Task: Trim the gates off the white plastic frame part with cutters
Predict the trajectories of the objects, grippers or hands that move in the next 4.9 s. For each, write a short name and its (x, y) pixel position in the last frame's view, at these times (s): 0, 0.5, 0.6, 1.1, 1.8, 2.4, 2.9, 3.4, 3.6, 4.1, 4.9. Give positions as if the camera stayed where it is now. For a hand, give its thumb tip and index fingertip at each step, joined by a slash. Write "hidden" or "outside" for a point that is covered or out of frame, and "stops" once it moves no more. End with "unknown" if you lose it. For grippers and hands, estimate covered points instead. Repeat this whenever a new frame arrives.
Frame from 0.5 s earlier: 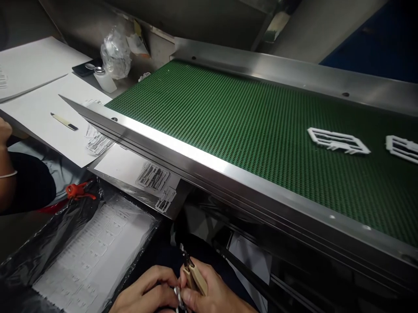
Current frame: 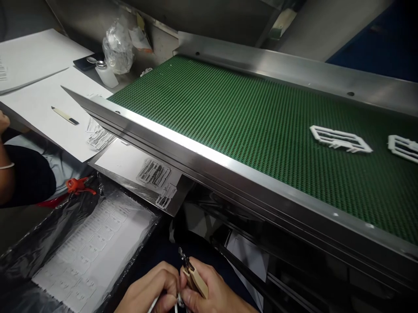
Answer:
beige-handled cutters: (193, 276) (209, 290) (209, 291) (209, 297) (222, 260) (214, 263) (215, 263) (216, 263) (214, 261) (210, 262) (209, 261)
white plastic frame part: hidden hidden (159, 289) (163, 287) (163, 278) (173, 280) (174, 281) (175, 282) (174, 281) (174, 284) (171, 284)
white plastic frame part: hidden hidden (182, 308) (183, 309) (182, 289) (180, 278) (181, 279) stops
right hand: (185, 298)/(185, 287) (240, 298)/(208, 263) (243, 296)/(208, 261) (240, 296)/(207, 265) (241, 273)/(234, 273) (230, 276)/(213, 256) (229, 271)/(217, 258) (232, 271)/(225, 268) (226, 267)/(216, 258) (226, 272)/(209, 249) (226, 265)/(211, 250)

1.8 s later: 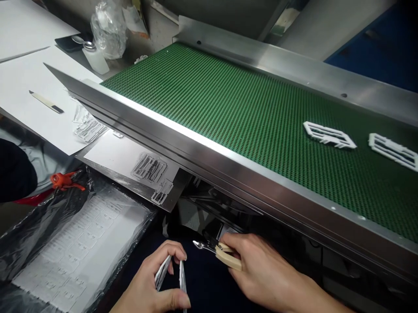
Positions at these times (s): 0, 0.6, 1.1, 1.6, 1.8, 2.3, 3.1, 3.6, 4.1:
beige-handled cutters: (221, 252) (213, 255) (214, 255) (214, 255) (212, 253) (208, 255) (207, 253) (205, 254) (194, 246)
white plastic frame part: (163, 273) (174, 275) (175, 276) (175, 276) (175, 276) (174, 279) stops
white plastic frame part: (183, 283) (181, 272) (181, 273) (182, 273) (182, 273) (183, 276) (180, 276) stops
left hand: (192, 294)/(185, 261) (180, 239)/(193, 238) (179, 240)/(193, 239) (179, 242)/(192, 239) (177, 240)/(192, 237) (178, 243)/(191, 238) (175, 243)/(188, 238) (174, 244)/(187, 240) (179, 244)/(183, 248)
right hand: (239, 264)/(233, 265) (228, 267)/(211, 249) (227, 262)/(215, 250) (229, 263)/(223, 260) (224, 259)/(214, 250) (224, 263)/(208, 243) (224, 257)/(210, 244) (223, 257)/(213, 253) (208, 257)/(202, 255)

